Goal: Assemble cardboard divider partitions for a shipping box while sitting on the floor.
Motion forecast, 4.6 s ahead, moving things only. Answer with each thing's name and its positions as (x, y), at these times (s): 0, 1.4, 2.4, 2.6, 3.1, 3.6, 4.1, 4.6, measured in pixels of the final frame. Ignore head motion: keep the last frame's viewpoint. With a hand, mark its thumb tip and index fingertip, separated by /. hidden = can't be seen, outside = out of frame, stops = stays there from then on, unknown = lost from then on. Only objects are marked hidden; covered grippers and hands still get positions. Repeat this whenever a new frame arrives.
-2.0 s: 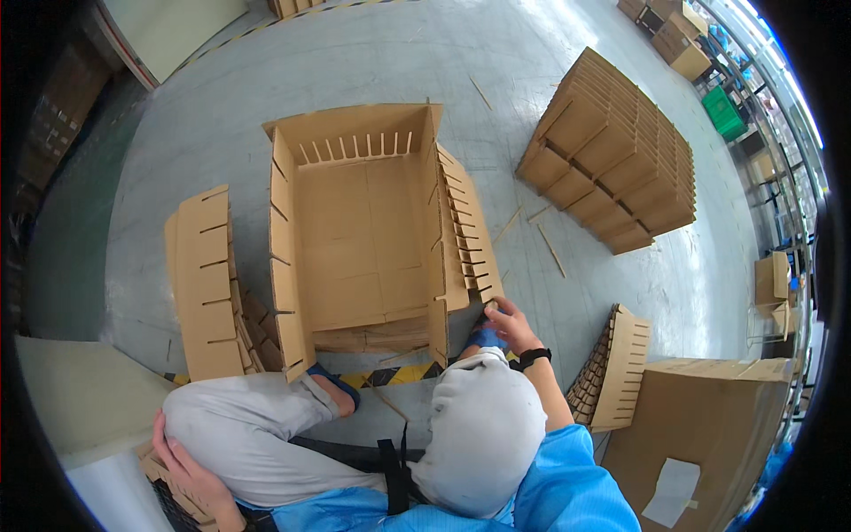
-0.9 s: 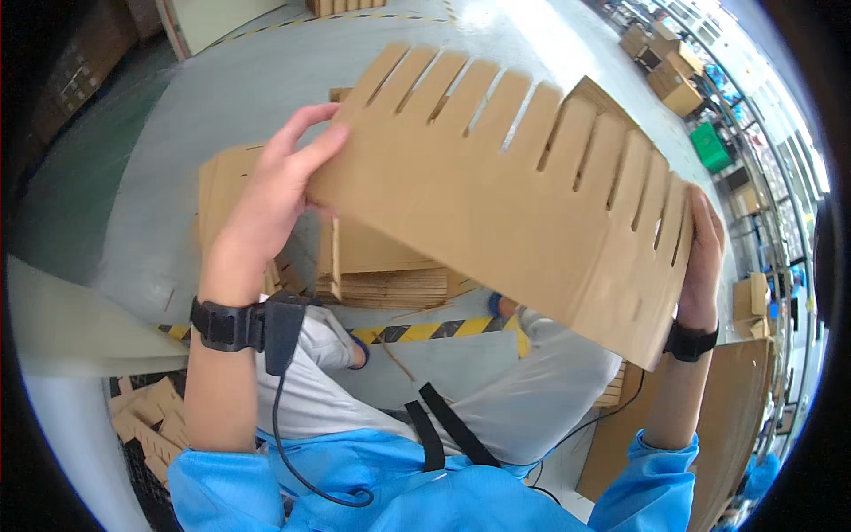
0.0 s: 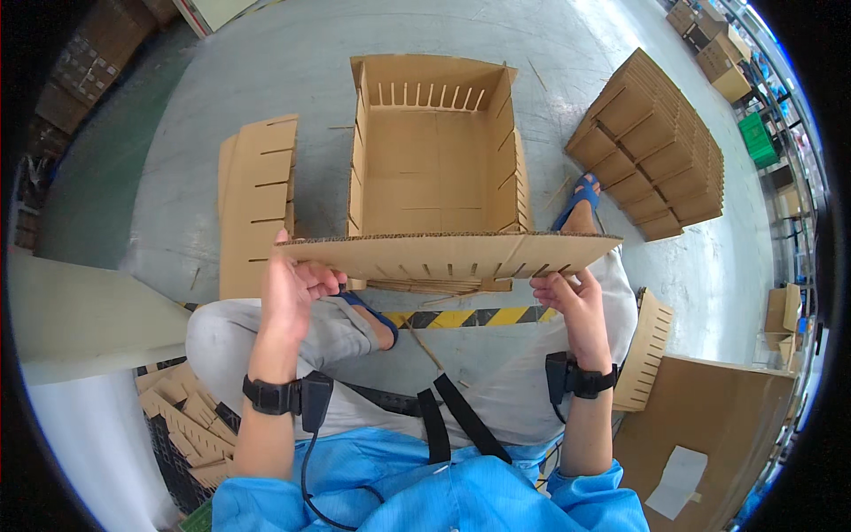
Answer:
comb-slotted cardboard panel: (445, 255) (417, 276) (389, 281) stops
left hand: (286, 231)/(327, 251) (481, 291)/(478, 271) (466, 287)/(469, 277) (471, 293)/(471, 279) (463, 291)/(466, 285) stops
right hand: (555, 273)/(549, 266) (506, 288)/(501, 282) (519, 263)/(501, 276) (519, 263)/(511, 283) (515, 273)/(506, 283) stops

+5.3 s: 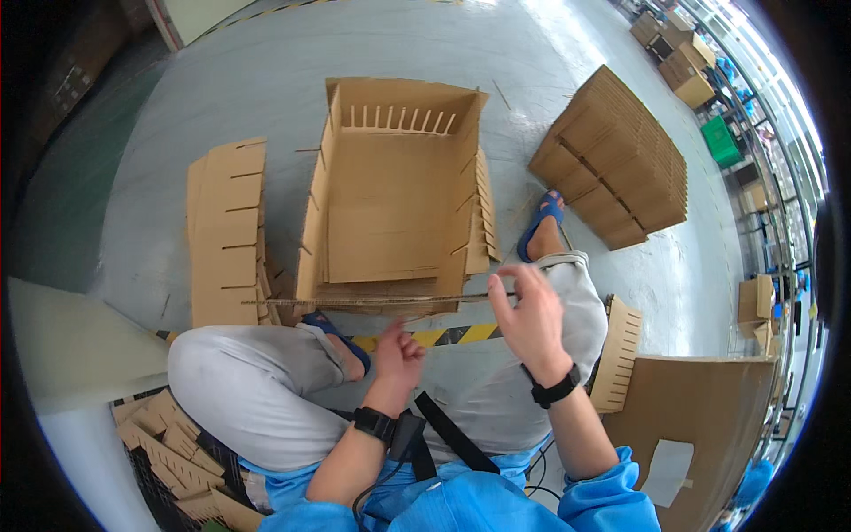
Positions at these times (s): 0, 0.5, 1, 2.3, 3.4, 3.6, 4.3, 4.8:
comb-slotted cardboard panel: (383, 301) (359, 308) (390, 294) stops
left hand: (406, 323)/(407, 319) (293, 313)/(274, 306) (310, 306)/(312, 304) (334, 313)/(315, 304) stops
right hand: (496, 280)/(502, 283) (359, 316)/(370, 307) (388, 299)/(402, 297) (384, 308)/(398, 303) (385, 305)/(401, 297) stops

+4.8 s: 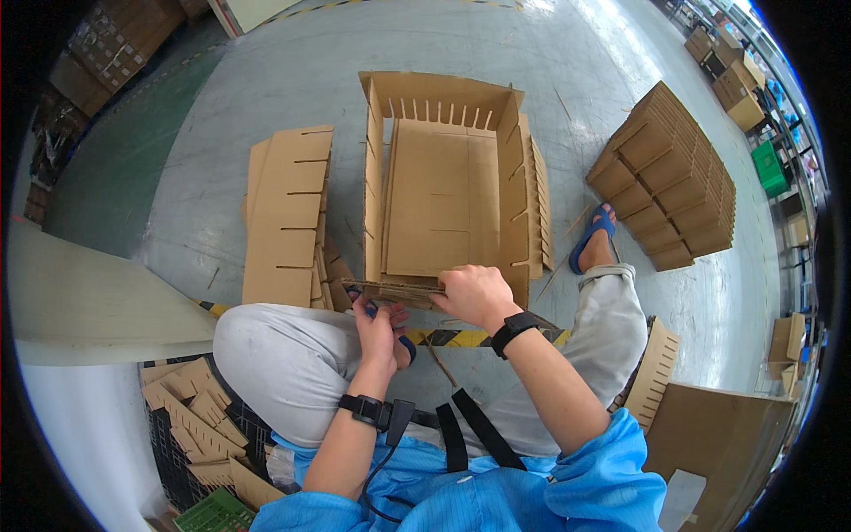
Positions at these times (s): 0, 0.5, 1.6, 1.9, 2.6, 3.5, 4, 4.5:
left hand: (386, 305)/(372, 294) (389, 305)/(372, 294) (391, 308)/(373, 292) (383, 300)/(375, 292) (363, 293)/(377, 295) (361, 293)/(377, 295) unknown

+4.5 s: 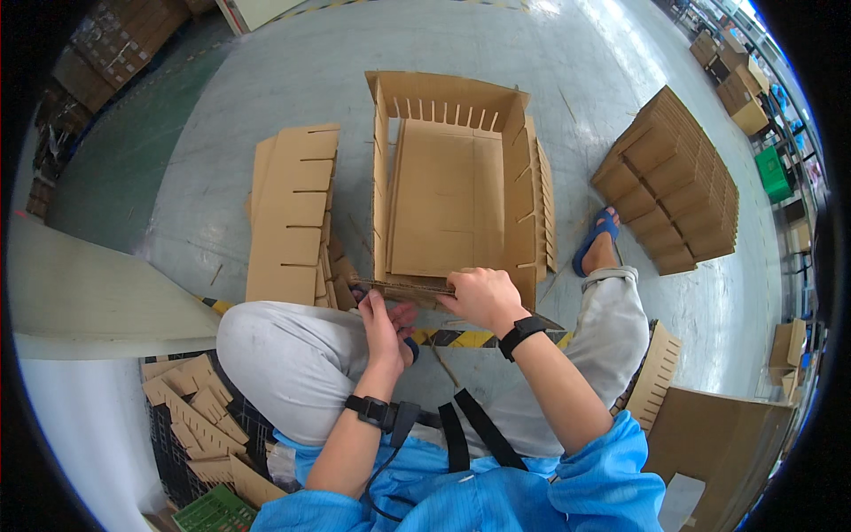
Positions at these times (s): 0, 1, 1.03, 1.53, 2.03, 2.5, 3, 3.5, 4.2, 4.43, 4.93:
comb-slotted cardboard panel: (444, 295) (443, 274) (446, 272) (450, 272) (435, 273) (424, 284) (419, 287) (448, 280) (451, 230) (440, 217) (440, 186)
cardboard divider frame: (452, 180) (456, 172) (460, 170) (453, 170) (451, 167) (442, 175) (443, 179) (446, 169) (448, 147) (446, 142) (432, 100)
left hand: (372, 290)/(381, 293) (362, 236)/(345, 226) (358, 233)/(339, 222) (365, 208)/(361, 195) (521, 292)/(522, 270) (506, 326)/(499, 314) (498, 328)/(493, 325) (478, 317)/(478, 313) (419, 235)/(438, 200) (413, 213)/(415, 176) (437, 164)/(422, 122)
right hand: (445, 299)/(461, 292) (527, 242)/(531, 237) (521, 246)/(523, 244) (554, 240)/(551, 243) (540, 285)/(548, 268) (478, 294)/(486, 293) (470, 303)/(475, 299) (513, 287)/(533, 285) (542, 230)/(534, 208) (576, 275)/(576, 224) (500, 210)/(526, 188)

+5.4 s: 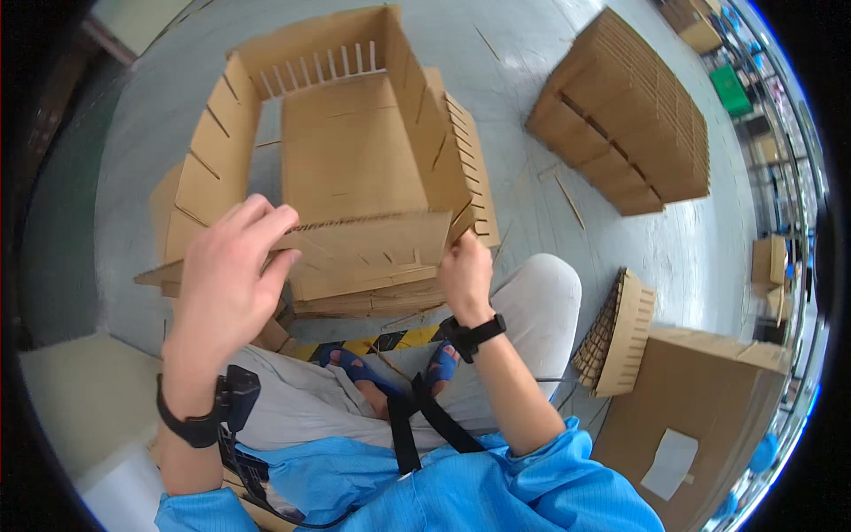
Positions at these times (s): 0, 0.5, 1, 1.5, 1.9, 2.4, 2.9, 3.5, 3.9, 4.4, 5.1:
comb-slotted cardboard panel: (319, 249) (340, 238) (349, 265) (348, 286) (356, 287) (380, 294) (373, 308) (377, 297) (377, 306) (367, 317) (404, 303)
cardboard divider frame: (326, 140) (330, 135) (341, 153) (333, 152) (340, 159) (376, 170) (379, 170) (357, 167) (373, 178) (366, 177) (381, 173)
left hand: (282, 259)/(274, 227) (316, 253)/(310, 224) (362, 269)/(367, 245) (431, 272)/(422, 243) (253, 229)/(234, 206) (273, 257)/(270, 251) (275, 279)/(270, 239) (282, 282)/(266, 250) (262, 290)/(255, 255) (239, 300)/(231, 264) (227, 287)/(184, 266)
right hand: (444, 234)/(449, 232) (430, 262)/(435, 259) (451, 270)/(456, 258) (451, 197)/(459, 200) (458, 227)/(463, 236) (497, 239)/(498, 244) (493, 250)/(493, 252) (492, 238)/(493, 225) (535, 253)/(540, 241) (585, 357)/(611, 359) (609, 367)/(632, 362)

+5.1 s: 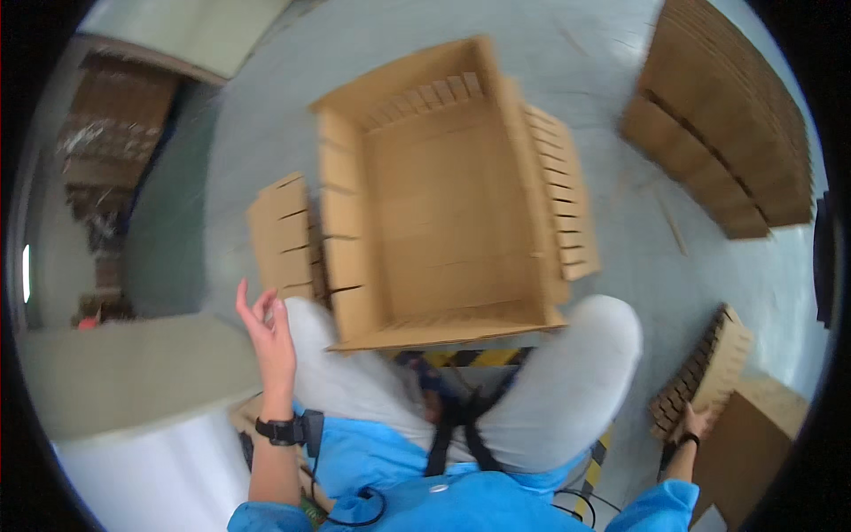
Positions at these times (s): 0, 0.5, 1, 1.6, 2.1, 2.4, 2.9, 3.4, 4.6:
long cardboard panel with widely spaced slots: (283, 239) (293, 258) (281, 262) (279, 247) (277, 247) (274, 249) (262, 239) stops
left hand: (279, 302)/(247, 282) (294, 343)/(280, 339) (278, 334)/(266, 336) (276, 327)/(268, 325) (288, 331)/(282, 329) (288, 333)/(280, 333) (255, 332)/(266, 328) (262, 342)/(255, 328) (244, 374)/(237, 365)
right hand: (687, 406)/(713, 403) (690, 368)/(699, 353) (631, 339)/(638, 317) (625, 366)/(650, 338) (627, 361)/(645, 336) (624, 361)/(641, 335) (636, 349)/(655, 330) (672, 389)/(707, 392) (706, 411)/(714, 409)

